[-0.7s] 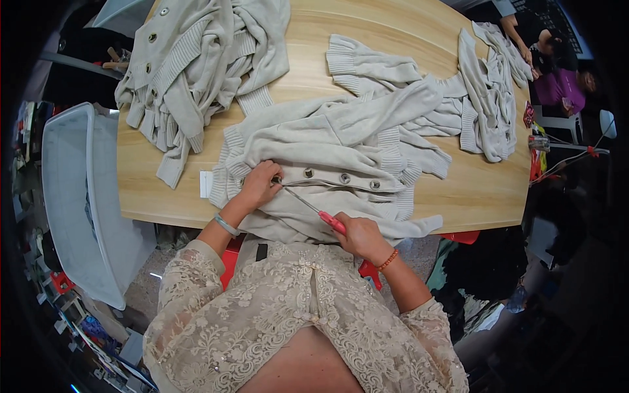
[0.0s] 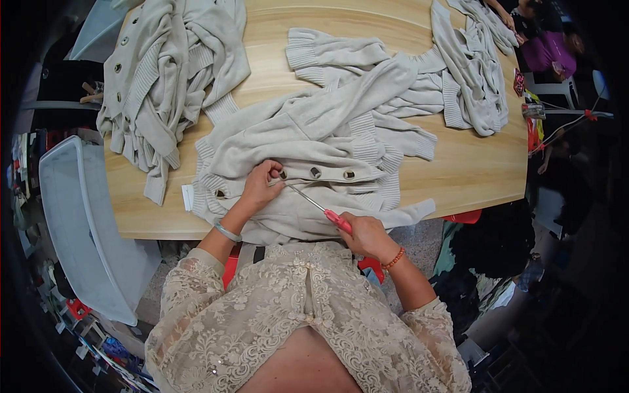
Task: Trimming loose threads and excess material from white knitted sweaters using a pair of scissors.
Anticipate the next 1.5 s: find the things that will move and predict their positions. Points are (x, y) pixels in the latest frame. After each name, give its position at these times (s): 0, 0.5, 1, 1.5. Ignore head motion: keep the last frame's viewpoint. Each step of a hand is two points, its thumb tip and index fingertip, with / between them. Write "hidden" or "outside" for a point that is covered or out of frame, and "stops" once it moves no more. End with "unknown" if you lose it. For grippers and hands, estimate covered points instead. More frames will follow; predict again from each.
red-handled metal tool: (328, 213) (350, 211) (359, 218) (382, 225)
left hand: (283, 182)/(279, 173) (299, 182)/(298, 168) (320, 184)/(322, 175) (344, 189)/(344, 185)
right hand: (340, 231)/(344, 223) (359, 229)/(361, 222) (370, 236)/(373, 228) (391, 242)/(393, 236)

